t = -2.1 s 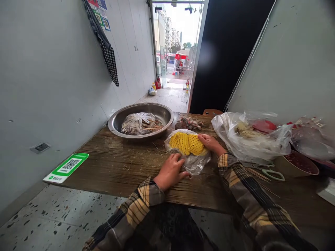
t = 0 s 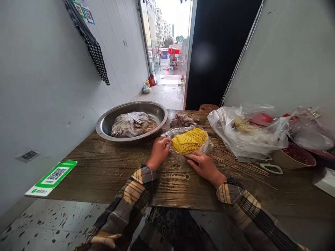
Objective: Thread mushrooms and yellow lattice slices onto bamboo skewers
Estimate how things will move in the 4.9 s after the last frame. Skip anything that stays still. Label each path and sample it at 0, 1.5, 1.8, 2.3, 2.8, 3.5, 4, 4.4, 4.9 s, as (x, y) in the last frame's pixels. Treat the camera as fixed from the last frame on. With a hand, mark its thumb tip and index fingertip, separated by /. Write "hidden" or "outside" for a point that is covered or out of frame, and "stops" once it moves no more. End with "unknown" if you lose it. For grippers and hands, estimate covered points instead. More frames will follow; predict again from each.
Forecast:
yellow lattice slice: (184, 142) (187, 138) (191, 139) (191, 140) (190, 142) (187, 142) (181, 141) stops
left hand: (168, 146)/(173, 143) (180, 140)/(179, 134) (181, 137)/(181, 135) (186, 138)/(185, 137) (189, 142)/(188, 137) (185, 140)/(185, 136) (182, 139)/(181, 134) (182, 136)/(180, 127) (180, 137)/(180, 130)
right hand: (189, 161)/(184, 157) (197, 142)/(192, 135) (197, 137)/(198, 134) (196, 139)/(197, 135) (195, 139)/(196, 135) (196, 139)/(195, 133) (215, 138)/(212, 134) (237, 157)/(233, 156) (227, 161)/(228, 163)

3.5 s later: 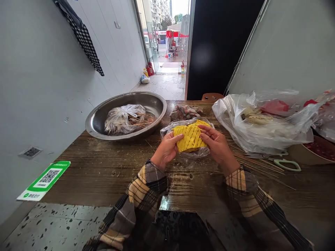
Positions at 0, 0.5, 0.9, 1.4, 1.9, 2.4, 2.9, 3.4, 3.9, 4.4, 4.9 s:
yellow lattice slice: (189, 137) (182, 136) (181, 132) (181, 134) (181, 133) (181, 135) (186, 139) (192, 139) (192, 138) (184, 135) (181, 135)
bamboo skewer: hidden hidden hidden (229, 155) (243, 149) (221, 142) (200, 137) (215, 142) (213, 143) (214, 143) (202, 148)
left hand: (187, 136)/(187, 131) (183, 134)/(182, 129) (183, 132)/(181, 121) (181, 132)/(181, 124) (182, 134)/(180, 126) (181, 137)/(184, 126) (184, 137)/(186, 130) (192, 145)/(194, 134) (194, 146)/(194, 135) (189, 140)/(188, 131) (188, 138)/(186, 130)
right hand: (200, 134)/(198, 127) (223, 133)/(219, 128) (248, 154)/(243, 152) (235, 157)/(236, 158) (246, 151)/(243, 149) (222, 144)/(217, 140) (194, 139)/(193, 142) (202, 135)/(204, 133) (201, 134)/(203, 133) (210, 133)/(202, 129) (201, 149)/(193, 143)

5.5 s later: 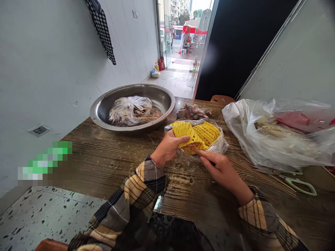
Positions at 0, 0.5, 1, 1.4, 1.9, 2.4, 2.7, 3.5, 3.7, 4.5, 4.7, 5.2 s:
left hand: (193, 138)/(191, 130) (194, 138)/(191, 131) (195, 139)/(192, 131) (198, 143)/(194, 131) (200, 144)/(196, 133) (202, 145)/(198, 134) (198, 140)/(195, 131) (194, 136)/(189, 127) (194, 137)/(190, 128) (194, 138)/(191, 130) (195, 138)/(193, 130) (197, 140)/(195, 132)
right hand: (201, 159)/(192, 151) (201, 158)/(193, 151) (201, 157)/(193, 150) (202, 155)/(195, 155) (202, 152)/(197, 157) (202, 151)/(197, 157) (200, 153)/(196, 154) (200, 155)/(194, 149) (200, 154)/(194, 149) (200, 154)/(194, 150) (201, 154)/(195, 151) (201, 154)/(195, 153)

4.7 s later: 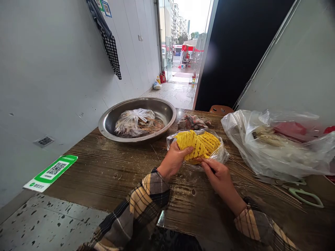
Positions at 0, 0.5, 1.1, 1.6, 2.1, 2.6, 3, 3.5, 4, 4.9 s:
left hand: (197, 148)/(194, 140) (199, 150)/(197, 143) (202, 152)/(199, 143) (193, 144)/(193, 139) (190, 141)/(188, 135) (190, 142)/(189, 136) (191, 144)/(191, 138) (193, 145)/(193, 138) (188, 141)/(188, 138) (187, 140)/(187, 138)
right hand: (203, 164)/(197, 161) (203, 163)/(197, 163) (204, 162)/(201, 168) (200, 165)/(198, 171) (201, 166)/(195, 165) (200, 165)/(194, 164) (200, 166)/(195, 166) (200, 164)/(199, 168) (200, 165)/(200, 172) (200, 167)/(197, 166)

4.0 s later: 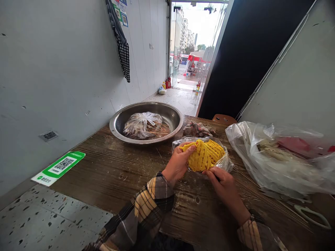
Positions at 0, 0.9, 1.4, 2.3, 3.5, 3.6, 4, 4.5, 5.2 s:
yellow lattice slice: (198, 155) (197, 155) (198, 156) (199, 155) (227, 145) (229, 144) (226, 145) (221, 148) (218, 149)
bamboo skewer: (208, 171) (207, 172) (208, 171) (205, 169) (228, 160) (230, 159) (229, 158) (224, 159) (222, 158)
yellow lattice slice: hidden hidden hidden hidden (197, 156) (197, 156) (199, 157) (191, 143) (188, 141)
left hand: (197, 147)/(196, 144) (196, 146)/(195, 144) (198, 146)/(197, 145) (196, 145)/(196, 143) (191, 152)/(190, 149) (195, 156)/(193, 149) (199, 166)/(198, 152) (185, 142)/(185, 148) (180, 136)/(182, 135)
right hand: (206, 172)/(206, 179) (206, 174)/(203, 173) (207, 172)/(203, 173) (206, 171)/(202, 169) unknown

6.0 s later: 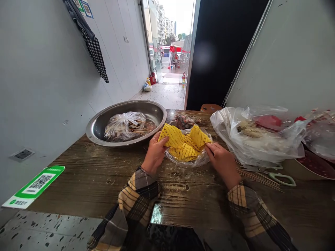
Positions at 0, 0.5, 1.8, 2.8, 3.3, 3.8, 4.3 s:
yellow lattice slice: (172, 136) (172, 136) (178, 137) (189, 144) (182, 143) stops
left hand: (171, 137)/(169, 132) (171, 137)/(169, 131) (178, 140)/(178, 135) (181, 142)/(190, 141) (182, 143)/(184, 138) (182, 142)/(183, 135) (182, 142)/(182, 135)
right hand: (207, 149)/(204, 145) (206, 147)/(207, 139) (209, 149)/(205, 145) (198, 145)/(196, 139) (227, 150)/(223, 143) (233, 165)/(229, 163) (227, 167)/(227, 170)

